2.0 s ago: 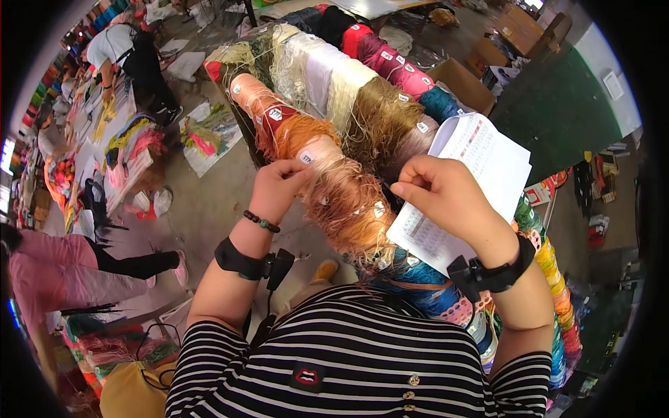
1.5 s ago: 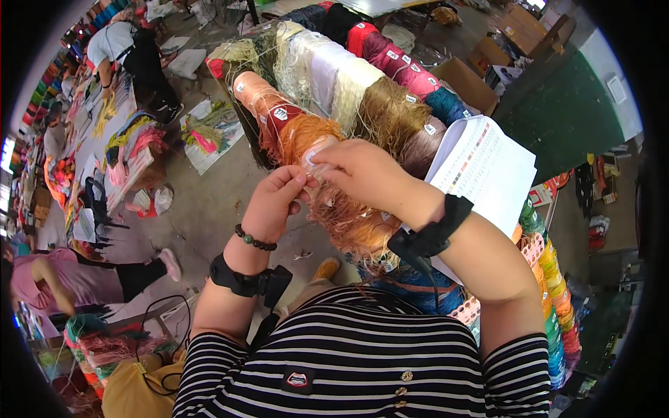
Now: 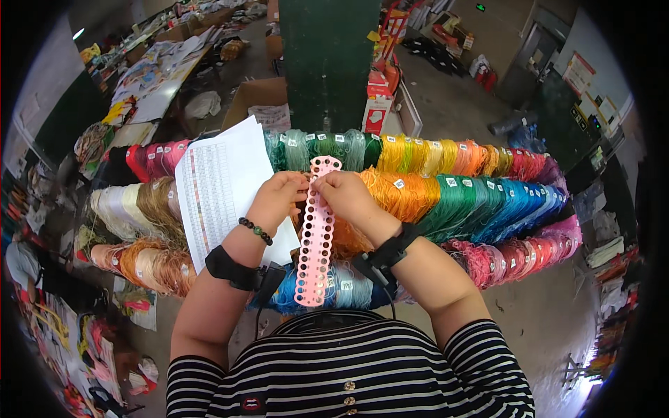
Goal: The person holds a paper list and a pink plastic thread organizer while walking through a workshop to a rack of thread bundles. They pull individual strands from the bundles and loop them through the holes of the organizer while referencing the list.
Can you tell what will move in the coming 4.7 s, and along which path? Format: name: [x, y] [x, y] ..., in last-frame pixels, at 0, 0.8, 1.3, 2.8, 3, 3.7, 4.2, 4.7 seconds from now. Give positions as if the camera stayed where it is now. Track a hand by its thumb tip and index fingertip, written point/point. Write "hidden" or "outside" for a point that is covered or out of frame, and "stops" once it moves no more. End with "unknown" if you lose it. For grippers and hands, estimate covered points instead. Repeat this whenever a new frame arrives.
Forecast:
pink plastic thread organizer: [317, 232] [321, 235] [317, 236] [355, 234] [388, 229] [381, 235] [389, 236] [400, 227]
pale peach thread strand: [311, 185] [311, 178] [308, 181] [276, 210] [244, 214] hidden hidden hidden
left hand: [297, 179]/[303, 178] [307, 186]/[306, 169] [299, 180]/[296, 167] [210, 204]/[224, 197] [115, 226]/[122, 210] [169, 156]/[173, 147] [146, 280]/[149, 276] [131, 279]/[130, 278]
right hand: [317, 184]/[317, 194] [318, 182]/[320, 192] [321, 186]/[320, 184] [357, 205]/[353, 216] [392, 193]/[385, 202] [395, 197]/[392, 203] [389, 232]/[390, 228] [395, 226]/[397, 238]

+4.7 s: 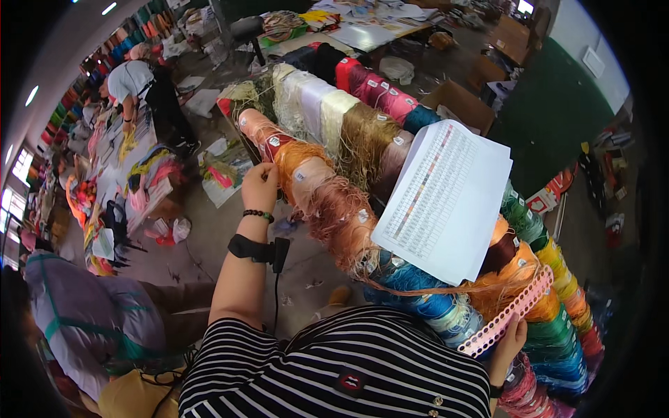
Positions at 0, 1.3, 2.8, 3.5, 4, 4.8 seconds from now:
pink plastic thread organizer: [511, 316] [511, 315] hidden hidden [520, 339] [520, 339]
orange thread strand: hidden [276, 173] [352, 280] [460, 322] [527, 339] [561, 344]
left hand: [275, 170]/[273, 166] [274, 170]/[276, 170] [351, 287]/[342, 289] [379, 298]/[384, 295] [386, 301]/[388, 307] [463, 317]/[462, 315]
right hand: [517, 315]/[510, 324] [519, 312]/[512, 317] [363, 286]/[368, 285] [580, 381]/[573, 374] unknown

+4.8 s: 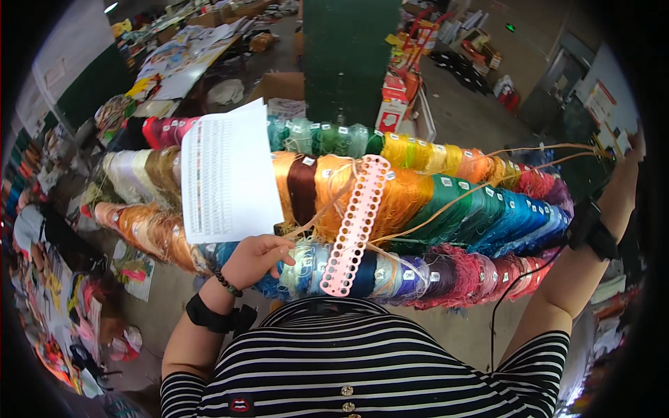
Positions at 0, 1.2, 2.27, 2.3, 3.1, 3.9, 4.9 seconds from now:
pink plastic thread organizer: [355, 226] [358, 222] [361, 219] [362, 219] [369, 221] [372, 223] [383, 225]
orange thread strand: [460, 200] [450, 222] [336, 180] [331, 180] [295, 252] [319, 255] hidden
left hand: [284, 250]/[291, 249] [352, 185]/[355, 168] [317, 177]/[319, 156] [300, 163]/[302, 148] [197, 279]/[199, 273] [189, 206]/[188, 197] [128, 241]/[125, 238]

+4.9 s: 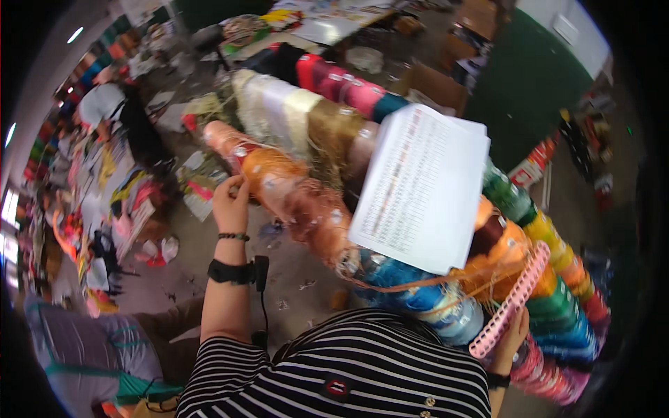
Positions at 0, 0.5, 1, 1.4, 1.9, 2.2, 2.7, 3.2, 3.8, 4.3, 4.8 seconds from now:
left hand: [245, 183]/[242, 178] [259, 167]/[240, 150] [271, 195]/[270, 180] [225, 150]/[224, 149] [216, 143]/[217, 144] [245, 161]/[240, 151] [230, 174]/[228, 173] [216, 149]/[215, 154] [205, 151]/[211, 152] [207, 151]/[209, 153] [215, 152]/[218, 156]

